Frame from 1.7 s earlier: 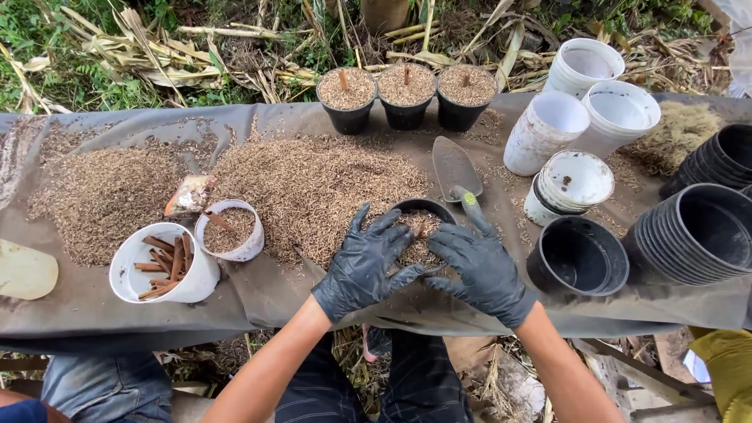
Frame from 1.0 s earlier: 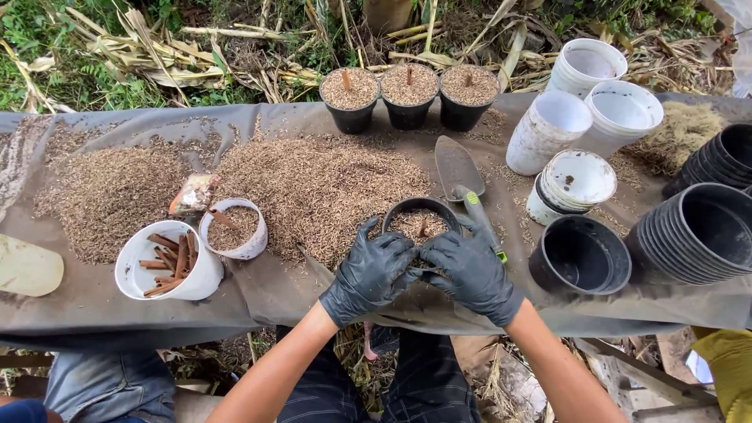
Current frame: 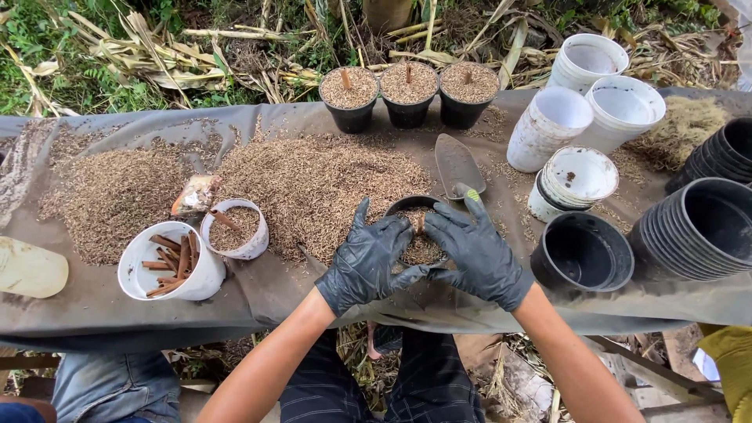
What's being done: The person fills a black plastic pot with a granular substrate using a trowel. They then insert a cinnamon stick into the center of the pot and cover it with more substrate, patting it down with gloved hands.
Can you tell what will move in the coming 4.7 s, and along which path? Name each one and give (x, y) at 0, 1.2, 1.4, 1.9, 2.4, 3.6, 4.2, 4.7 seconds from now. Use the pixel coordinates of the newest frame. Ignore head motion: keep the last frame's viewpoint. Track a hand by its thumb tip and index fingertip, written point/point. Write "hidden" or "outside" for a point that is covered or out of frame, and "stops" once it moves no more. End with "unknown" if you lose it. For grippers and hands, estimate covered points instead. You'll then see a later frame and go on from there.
left hand: (424, 278)/(424, 223) (417, 274)/(403, 252) (418, 273)/(403, 246) (417, 256)/(405, 232) (416, 258)/(416, 217) (410, 267)/(406, 233) (411, 267)/(408, 230) (414, 269)/(410, 241)
right hand: (425, 278)/(422, 222) (427, 273)/(437, 263) (433, 275)/(437, 258) (429, 277)/(442, 249) (419, 277)/(425, 213) (434, 248)/(436, 230) (430, 228)/(436, 223) (484, 291)/(496, 287)

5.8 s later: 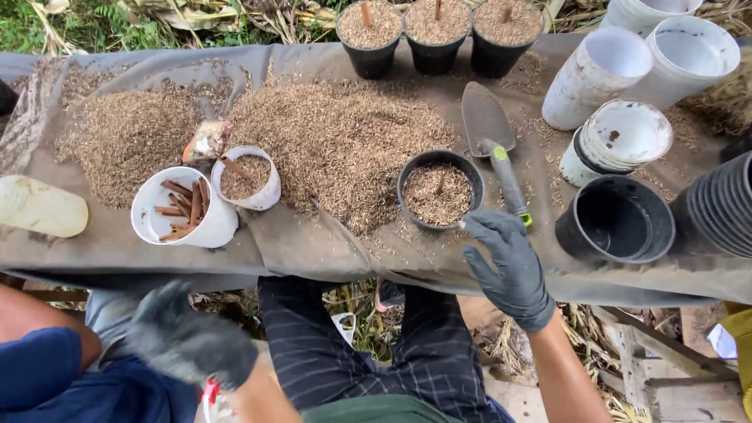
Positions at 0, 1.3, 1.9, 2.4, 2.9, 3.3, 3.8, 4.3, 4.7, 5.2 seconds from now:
left hand: (165, 334)/(176, 290) (227, 293)/(223, 289) (235, 289)/(242, 287) (361, 280)/(371, 269) (443, 234)/(428, 201) (440, 234)/(430, 196) (441, 220)/(434, 187) (436, 221)/(431, 197) (439, 220)/(434, 201) (445, 225)/(434, 201)
right hand: (466, 247)/(464, 224) (494, 236)/(507, 208) (466, 228)/(469, 202) (427, 229)/(432, 215) (436, 231)/(444, 202) (433, 233)/(443, 191) (429, 228)/(438, 190) (436, 208)/(433, 199) (436, 209)/(436, 187) (436, 232)/(442, 179)

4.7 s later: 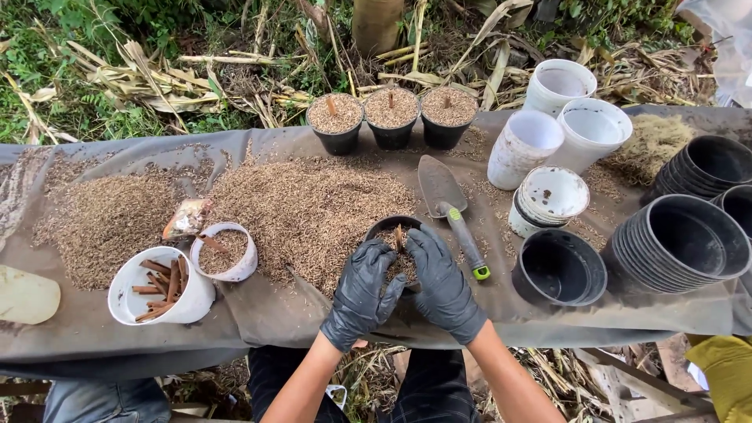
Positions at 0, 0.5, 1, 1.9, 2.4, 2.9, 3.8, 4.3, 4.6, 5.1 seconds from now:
black plastic pot with substrate and a cinnamon stick: (398, 250) (400, 252) (398, 249) (390, 225) (382, 207) stops
left hand: (403, 277)/(398, 260) (409, 280)/(398, 259) (409, 271)/(387, 227) (413, 244)/(393, 203) (401, 220)/(386, 186) (390, 213)/(380, 191) (386, 221)/(375, 210) (389, 240)/(376, 211) (389, 241)/(382, 217) (377, 228)/(377, 216)
right hand: (402, 265)/(401, 245) (407, 287)/(408, 237) (398, 291)/(404, 238) (382, 256)/(388, 202) (376, 237)/(379, 190) (377, 237)/(385, 192) (381, 246)/(398, 214) (388, 241)/(402, 212) (379, 248)/(388, 215) (379, 240)/(392, 222)

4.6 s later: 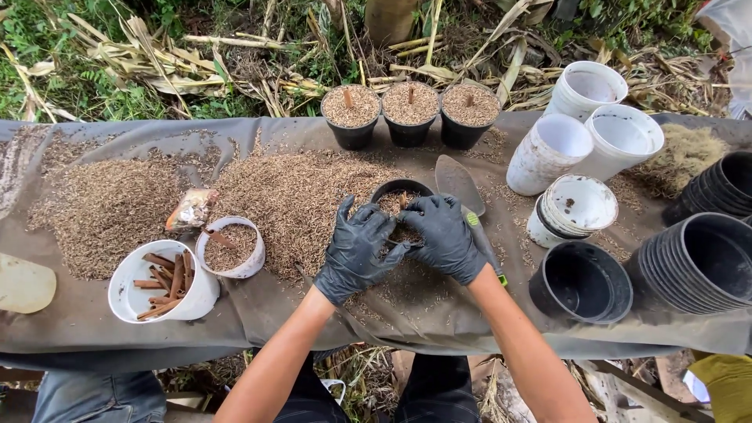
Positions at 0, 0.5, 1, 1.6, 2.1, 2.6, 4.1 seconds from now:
left hand: (405, 249)/(399, 223) (396, 237)/(395, 223) (398, 244)/(392, 236) (395, 249)/(388, 244) (406, 256)/(405, 239) (339, 196)/(368, 189) (405, 245)/(407, 202)
right hand: (393, 256)/(404, 221) (394, 247)/(409, 228) (394, 252)/(410, 232) (405, 250)/(412, 240) (411, 251)/(404, 225) (405, 257)/(409, 211) (396, 253)/(391, 199)

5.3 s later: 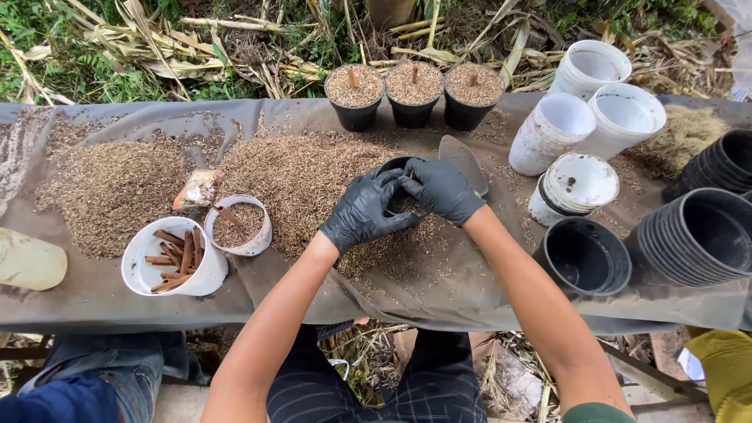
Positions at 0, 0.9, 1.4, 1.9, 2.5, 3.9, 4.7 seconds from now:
left hand: (423, 219)/(413, 179) (411, 219)/(397, 178) (407, 219)/(399, 189) (413, 216)/(400, 181) (419, 216)/(409, 178) (405, 226)/(399, 216) (421, 218)/(422, 203)
right hand: (401, 178)/(407, 177) (402, 176)/(413, 182) (419, 197)/(440, 188) (413, 228)/(420, 197) (410, 232)/(406, 180) (417, 227)/(421, 207) (413, 226)/(420, 211)

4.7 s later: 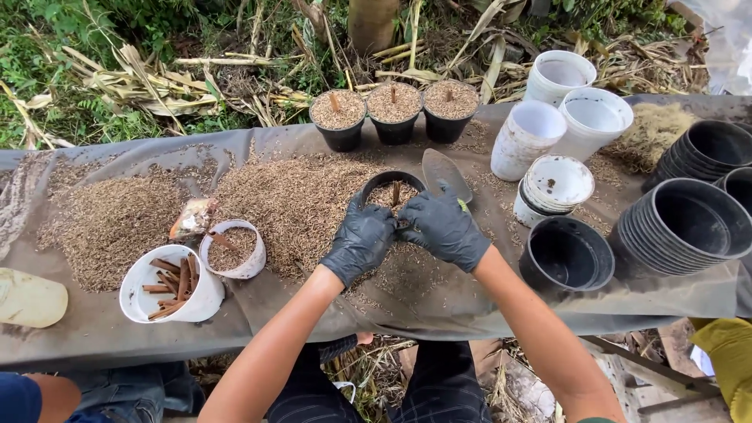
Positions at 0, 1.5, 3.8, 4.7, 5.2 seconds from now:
left hand: (406, 229)/(406, 215) (391, 242)/(390, 212) (370, 194)/(376, 211) (368, 252)/(359, 212) (350, 205)/(347, 203)
right hand: (401, 238)/(406, 223) (393, 245)/(397, 212) (408, 233)/(414, 224) (390, 234)/(391, 221) (430, 212)/(427, 192)

